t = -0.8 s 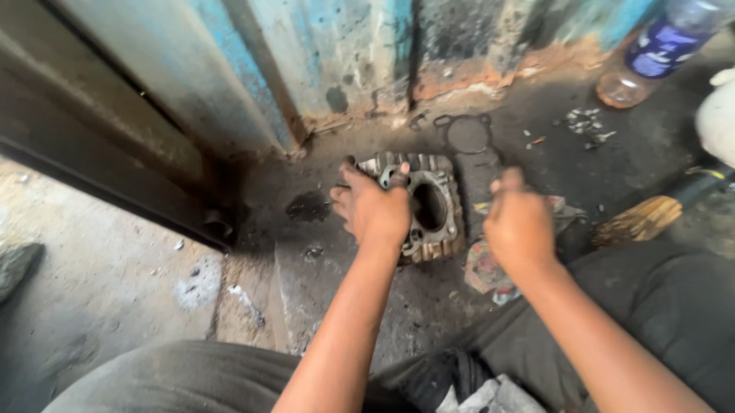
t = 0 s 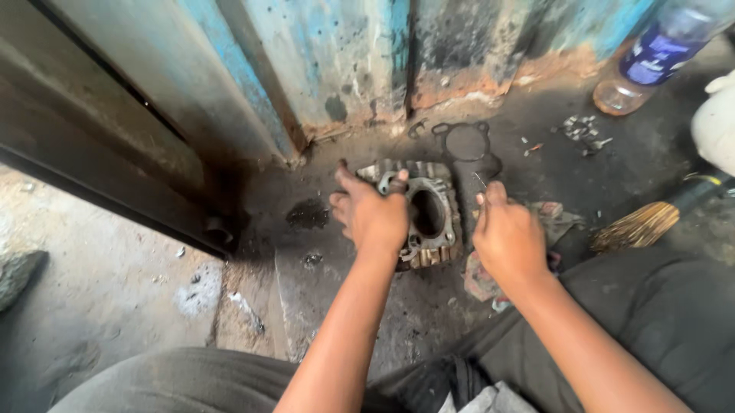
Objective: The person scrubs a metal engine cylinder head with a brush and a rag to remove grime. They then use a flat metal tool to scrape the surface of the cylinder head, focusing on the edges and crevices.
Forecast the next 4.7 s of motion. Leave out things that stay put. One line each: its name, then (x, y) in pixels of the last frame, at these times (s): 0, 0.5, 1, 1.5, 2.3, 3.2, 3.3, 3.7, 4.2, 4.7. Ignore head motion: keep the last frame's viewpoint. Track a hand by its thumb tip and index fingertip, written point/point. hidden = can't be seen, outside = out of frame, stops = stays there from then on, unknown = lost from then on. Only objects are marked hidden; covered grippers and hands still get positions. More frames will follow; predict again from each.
finned metal engine cylinder head: (418, 213) (420, 210) (418, 209) (417, 214) (415, 225) (390, 208) (390, 207) (393, 205) (388, 201) (392, 206)
flat metal scraper blade: (480, 180) (482, 178) hidden hidden (477, 209) (457, 197) (453, 200) (447, 200) (475, 180) (445, 201)
left hand: (405, 179)/(333, 169) (406, 171)/(332, 167) (404, 174)/(331, 165) (409, 179)/(335, 162) (411, 196)/(337, 180) (374, 160)/(355, 154) (374, 159)/(352, 154) (376, 155)/(353, 152) (369, 151)/(359, 150) (376, 156)/(355, 152)
right hand: (481, 210)/(485, 203) (485, 215)/(487, 197) (485, 205)/(490, 197) (481, 212)/(487, 211) (478, 212)/(482, 224) (477, 204)/(476, 199) (473, 206)/(470, 197) (472, 215)/(468, 205) (483, 177)/(474, 201) (465, 211)/(463, 205)

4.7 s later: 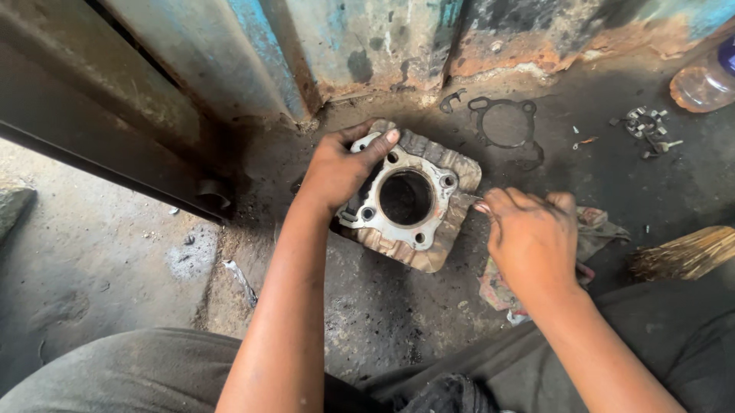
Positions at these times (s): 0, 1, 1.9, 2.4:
flat metal scraper blade: (470, 201) (491, 193) (521, 192) (508, 213)
left hand: (395, 138)/(371, 128) (432, 146)/(365, 90) (425, 139)/(351, 89) (422, 139)/(353, 101)
right hand: (492, 216)/(490, 208) (497, 206)/(507, 220) (528, 203)/(518, 220) (515, 227)/(517, 214)

